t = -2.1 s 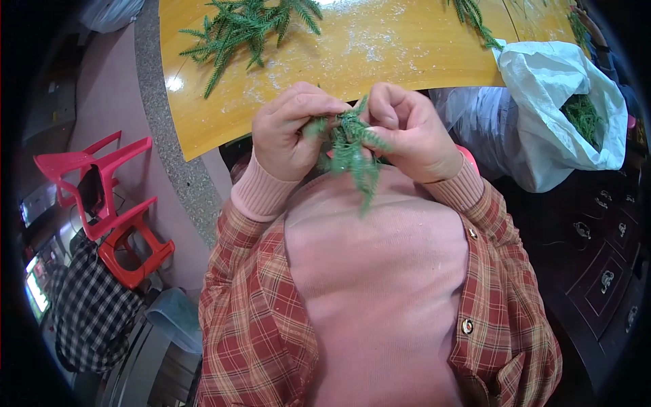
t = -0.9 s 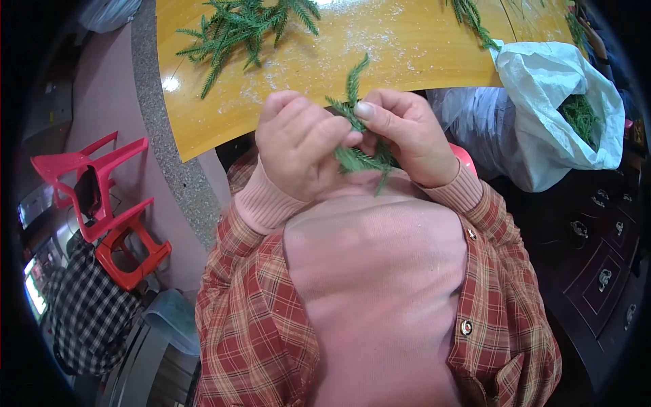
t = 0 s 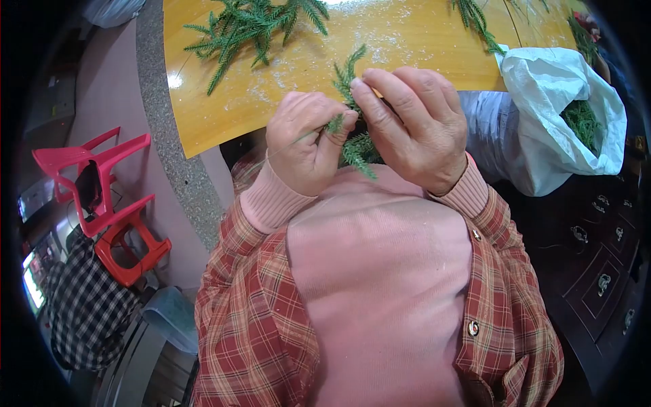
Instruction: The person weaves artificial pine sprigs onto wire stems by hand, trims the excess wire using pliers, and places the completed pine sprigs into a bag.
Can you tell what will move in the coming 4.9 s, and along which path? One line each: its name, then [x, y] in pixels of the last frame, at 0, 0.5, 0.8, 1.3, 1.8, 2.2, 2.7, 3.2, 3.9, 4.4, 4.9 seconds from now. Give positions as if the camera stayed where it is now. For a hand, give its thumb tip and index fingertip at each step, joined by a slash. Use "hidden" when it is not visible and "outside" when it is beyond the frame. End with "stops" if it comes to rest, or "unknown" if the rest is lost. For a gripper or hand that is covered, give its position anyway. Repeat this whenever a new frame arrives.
artificial pine sprig woven into a ring: [354, 127] [354, 154] [354, 141] [360, 138] [362, 140] [379, 136] [355, 109] [354, 112] [352, 122] [338, 144] [347, 99]
left hand: [357, 120]/[348, 120] [353, 125]/[345, 120] [355, 119]/[344, 124] [351, 107]/[358, 124] [351, 102]/[363, 125] [372, 141]/[357, 132] [323, 89]/[332, 111] [338, 92]/[345, 112] [348, 109]/[338, 119] [340, 120]/[336, 124] [320, 96]/[305, 55]
right hand: [377, 119]/[367, 87] [367, 153]/[360, 141] [374, 134]/[370, 123] [378, 120]/[385, 109] [391, 130]/[382, 104] [380, 128]/[373, 135] [394, 99]/[405, 83] [371, 109]/[371, 82] [364, 112]/[355, 94] [358, 139]/[344, 135] [375, 92]/[362, 90]

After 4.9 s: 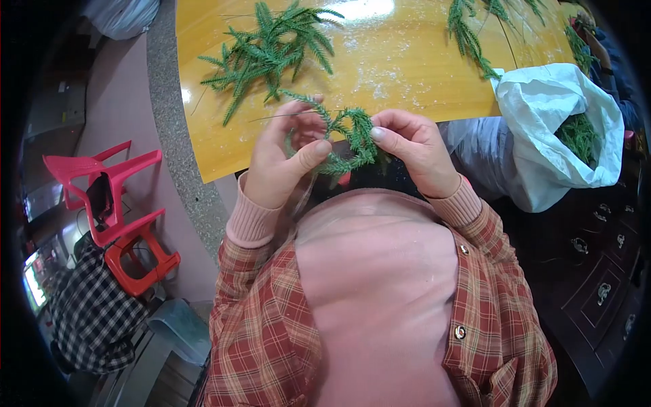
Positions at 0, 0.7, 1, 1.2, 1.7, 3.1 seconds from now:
artificial pine sprig woven into a ring: [351, 139] [330, 144] [328, 170] [342, 190] [356, 233] [286, 24]
left hand: [327, 139]/[313, 96] [310, 116]/[315, 119] [313, 145]/[326, 147] [312, 190]/[330, 182] [336, 201]/[339, 221] [177, 87]/[162, 78]
right hand: [375, 132]/[364, 129] [356, 129]/[343, 134] [354, 148]/[344, 154] [365, 166]/[349, 171] [377, 227]/[364, 228] [321, 13]/[326, 3]

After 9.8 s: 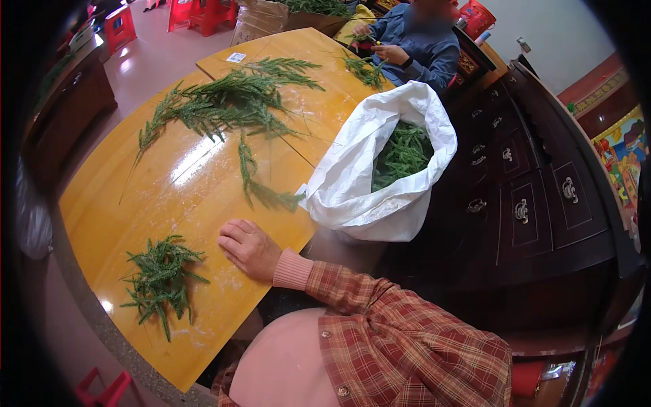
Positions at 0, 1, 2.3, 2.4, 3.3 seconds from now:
right hand: [228, 252]/[224, 242] [218, 255]/[207, 237] unknown

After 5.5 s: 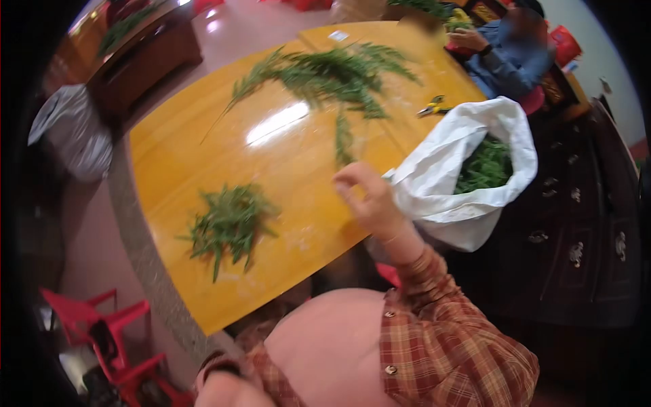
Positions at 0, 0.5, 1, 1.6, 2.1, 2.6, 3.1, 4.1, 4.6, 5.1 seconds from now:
artificial pine sprig with wire stem: [344, 140] [343, 137] [285, 204] [271, 274] [299, 216] [259, 233] [256, 286] [261, 289] [265, 262] [269, 269]
left hand: outside [242, 300]/[238, 293] [280, 246]/[272, 224] [265, 267]/[286, 264] [220, 254]/[237, 233] [237, 248]/[248, 233] [244, 248]/[241, 241] [248, 259]/[241, 259] [266, 268]/[258, 268] [272, 271]/[260, 262]
right hand: [345, 177]/[346, 172] [340, 154]/[352, 148] [299, 244]/[303, 231] [299, 239]/[282, 214] [351, 175]/[347, 166] [309, 251]/[312, 237] [288, 292]/[285, 279] [279, 258]/[278, 265] [275, 264]/[277, 259] [282, 270]/[280, 266]

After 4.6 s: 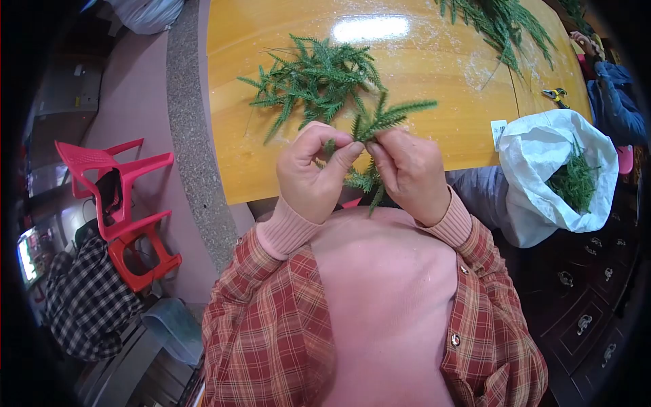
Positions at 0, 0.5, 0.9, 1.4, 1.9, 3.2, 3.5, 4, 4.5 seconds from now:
artificial pine sprig with wire stem: [368, 137] [364, 150] [359, 146] [358, 150] [366, 174] [370, 160] [364, 160] [363, 169] [367, 192]
left hand: [356, 148]/[345, 143] [360, 155]/[347, 138] [355, 148]/[343, 138] [356, 151]/[350, 144] [354, 158]/[350, 147] [349, 148]/[346, 152] [347, 144]/[345, 155] [361, 155]/[353, 157] [363, 180]/[353, 168]
right hand: [370, 147]/[376, 142] [371, 160]/[374, 153] [381, 155]/[376, 137] [375, 158]/[374, 141] [373, 166]/[377, 149] [391, 136]/[401, 117] [375, 156]/[377, 131] [380, 152]/[372, 126] [376, 190]/[366, 181]

